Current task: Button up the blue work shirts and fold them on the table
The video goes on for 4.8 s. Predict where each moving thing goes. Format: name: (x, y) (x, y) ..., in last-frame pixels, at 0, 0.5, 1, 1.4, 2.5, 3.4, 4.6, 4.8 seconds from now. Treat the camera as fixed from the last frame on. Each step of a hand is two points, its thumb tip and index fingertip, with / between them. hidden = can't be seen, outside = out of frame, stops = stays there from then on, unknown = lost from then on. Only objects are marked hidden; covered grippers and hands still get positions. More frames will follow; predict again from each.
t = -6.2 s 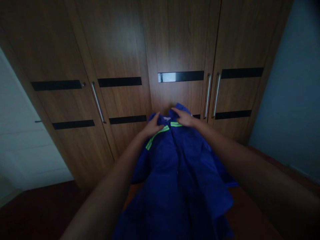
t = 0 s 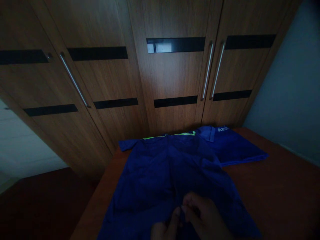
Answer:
right hand: (183, 207)/(182, 212) (185, 207)/(185, 211) (168, 184)/(170, 177) (184, 178)/(181, 178) (180, 181)/(178, 182) (178, 182)/(177, 185) (178, 182)/(176, 180) (178, 181)/(176, 183)

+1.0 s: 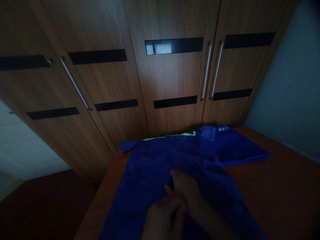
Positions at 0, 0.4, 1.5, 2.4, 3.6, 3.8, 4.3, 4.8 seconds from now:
left hand: (184, 208)/(189, 218) (174, 186)/(177, 183) (169, 189)/(172, 187) (173, 182)/(175, 181) (173, 183)/(175, 185) (172, 185)/(176, 186) (174, 185)/(175, 186) (177, 180)/(172, 189)
right hand: (169, 185)/(171, 178) (185, 179)/(182, 179) (181, 182)/(179, 183) (178, 182)/(178, 186) (179, 183)/(177, 181) (179, 181)/(177, 184) stops

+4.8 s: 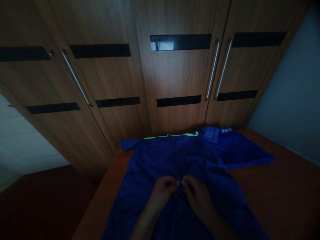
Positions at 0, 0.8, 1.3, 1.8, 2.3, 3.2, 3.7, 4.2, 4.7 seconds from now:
blue work shirt with reflective stripe: (179, 187) (179, 187) (180, 186) (178, 186) (176, 179) stops
left hand: (180, 181)/(175, 190) (178, 180)/(175, 190) (177, 185)/(177, 190) (170, 165)/(175, 168) (169, 163)/(173, 163) (174, 155)/(171, 157) (173, 157)/(173, 156) (173, 156)/(172, 155) (169, 155)/(168, 156)
right hand: (184, 183)/(181, 186) (181, 182)/(182, 186) (183, 178)/(188, 188) (175, 163)/(175, 162) (179, 163)/(178, 163) (177, 159)/(172, 160) (177, 157)/(173, 157) (175, 161)/(173, 161) (175, 163)/(173, 164)

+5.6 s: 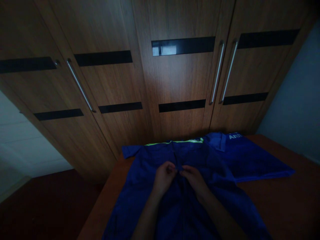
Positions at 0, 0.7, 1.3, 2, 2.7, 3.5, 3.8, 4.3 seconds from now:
left hand: (176, 171)/(176, 169) (173, 170)/(177, 169) (179, 169)/(178, 169) (175, 172)/(179, 171) (172, 180)/(174, 183) (174, 157)/(175, 156) (175, 152)/(173, 153) (175, 152)/(174, 153)
right hand: (180, 172)/(177, 172) (179, 169)/(176, 166) (183, 171)/(179, 172) (182, 169)/(181, 173) (177, 161)/(175, 158) (181, 156)/(179, 156) (181, 154)/(177, 152) (177, 158)/(176, 153)

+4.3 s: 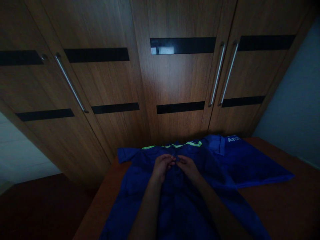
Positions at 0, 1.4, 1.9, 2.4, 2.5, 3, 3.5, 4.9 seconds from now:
blue work shirt with reflective stripe: (178, 193) (176, 194) (177, 194) (177, 197) (177, 199) (177, 215) (176, 217) (181, 211)
left hand: (173, 156)/(172, 157) (172, 160)/(172, 158) (172, 163)/(173, 159) (172, 163)/(173, 164) (169, 161)/(170, 163) (167, 164)/(171, 164) (170, 168)/(173, 167) (177, 157)/(177, 158)
right hand: (176, 163)/(175, 158) (176, 161)/(173, 158) (179, 159)/(177, 160) (179, 160)/(180, 166) (179, 161)/(180, 166) (185, 187)/(183, 192) (176, 166)/(176, 163) (183, 160)/(179, 157)

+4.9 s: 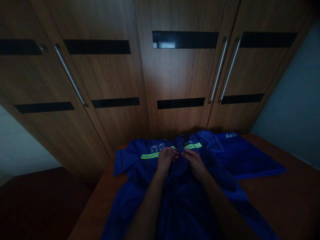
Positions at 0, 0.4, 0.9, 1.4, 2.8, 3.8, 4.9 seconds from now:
left hand: (176, 151)/(176, 152) (177, 150)/(176, 150) (176, 152)/(177, 152) (177, 154)/(179, 153) (178, 153)/(176, 153) (176, 152)/(175, 153) (174, 157)/(174, 161)
right hand: (181, 153)/(178, 151) (180, 153)/(178, 150) (178, 155)/(179, 151) (177, 157)/(179, 150) (180, 153)/(177, 152) (180, 152)/(178, 152) (182, 157)/(178, 157)

